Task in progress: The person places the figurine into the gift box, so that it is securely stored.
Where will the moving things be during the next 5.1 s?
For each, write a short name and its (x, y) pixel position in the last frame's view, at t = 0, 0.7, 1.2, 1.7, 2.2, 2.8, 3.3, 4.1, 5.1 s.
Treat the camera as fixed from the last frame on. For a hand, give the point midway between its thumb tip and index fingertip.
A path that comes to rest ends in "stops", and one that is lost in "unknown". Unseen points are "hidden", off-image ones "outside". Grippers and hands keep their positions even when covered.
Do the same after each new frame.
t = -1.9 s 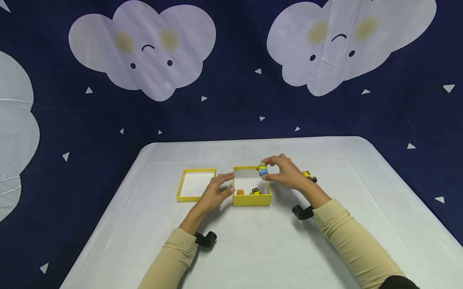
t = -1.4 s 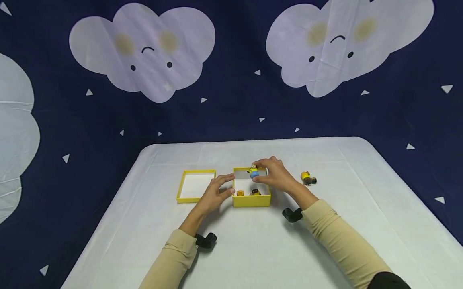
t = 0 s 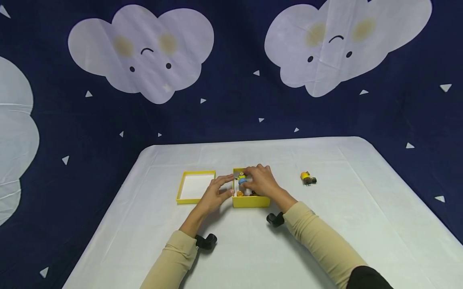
right hand: (242, 179) (241, 182) (241, 182) (241, 184) (241, 184) (241, 181) (248, 175) (268, 169) (300, 171)

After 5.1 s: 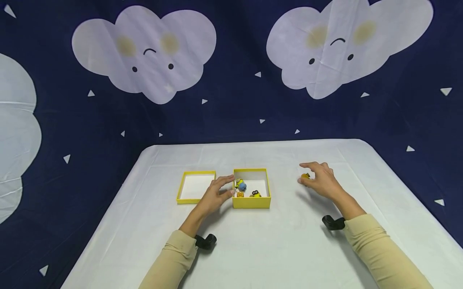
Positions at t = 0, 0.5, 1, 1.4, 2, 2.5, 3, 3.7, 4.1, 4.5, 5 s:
yellow minion figurine in dark brown outfit: (306, 177) (306, 177) (306, 177) (307, 179) (306, 180) (306, 182) (304, 181) (304, 179) (298, 175) (288, 171) (277, 169)
right hand: (300, 172) (307, 175) (308, 177) (308, 178) (306, 179) (307, 181) (305, 180) (304, 178) (298, 174) (288, 171) (276, 169)

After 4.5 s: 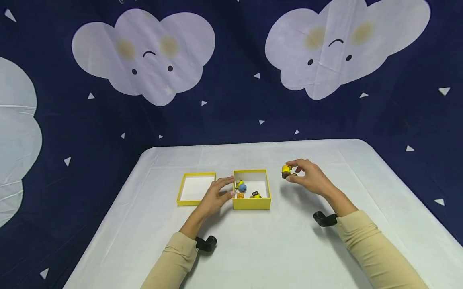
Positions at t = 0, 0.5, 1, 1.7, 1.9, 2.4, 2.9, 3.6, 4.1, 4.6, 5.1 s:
yellow minion figurine in dark brown outfit: (287, 172) (276, 170) (268, 171) (260, 175) (258, 176) (256, 180) (256, 182) (256, 185) stops
right hand: (287, 171) (276, 169) (268, 171) (259, 175) (258, 176) (255, 180) stops

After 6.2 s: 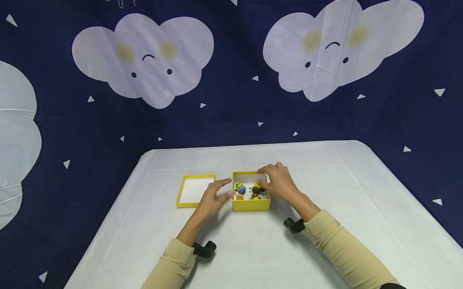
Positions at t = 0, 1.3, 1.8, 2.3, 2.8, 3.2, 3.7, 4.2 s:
left hand: (232, 187) (200, 190) (186, 190) (181, 190) (181, 190) (181, 191) (183, 193) (182, 195)
right hand: (258, 178) (233, 187) (218, 189) (209, 190) (205, 193) (207, 194) stops

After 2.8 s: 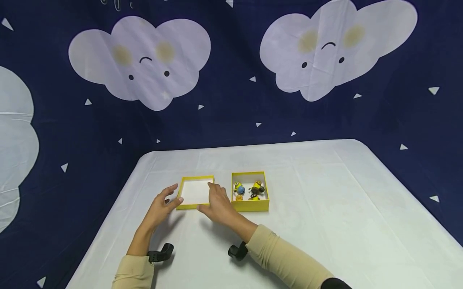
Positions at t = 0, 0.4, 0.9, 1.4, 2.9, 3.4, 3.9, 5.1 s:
yellow gift box lid with white inside: (196, 192) (195, 192) (196, 192) (195, 192) (188, 180) (197, 174) (217, 165) (241, 160)
left hand: (180, 191) (180, 192) (182, 194) (181, 197) (173, 187) (180, 183) (200, 175) (224, 166)
right hand: (204, 194) (205, 195) (207, 196) (208, 197) (204, 186) (213, 180) (234, 174) (259, 169)

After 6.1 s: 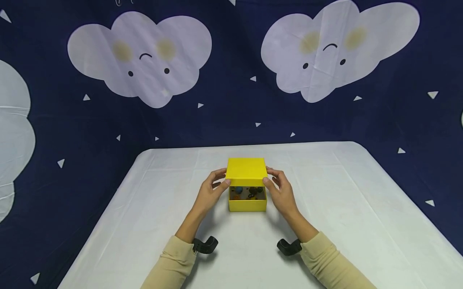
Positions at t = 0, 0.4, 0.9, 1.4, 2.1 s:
yellow gift box lid with white inside: (247, 171) (247, 175) (247, 181) (247, 185) (250, 187)
left hand: (229, 175) (230, 181) (230, 189) (231, 191) (233, 193)
right hand: (266, 175) (265, 179) (265, 185) (265, 188) (267, 189)

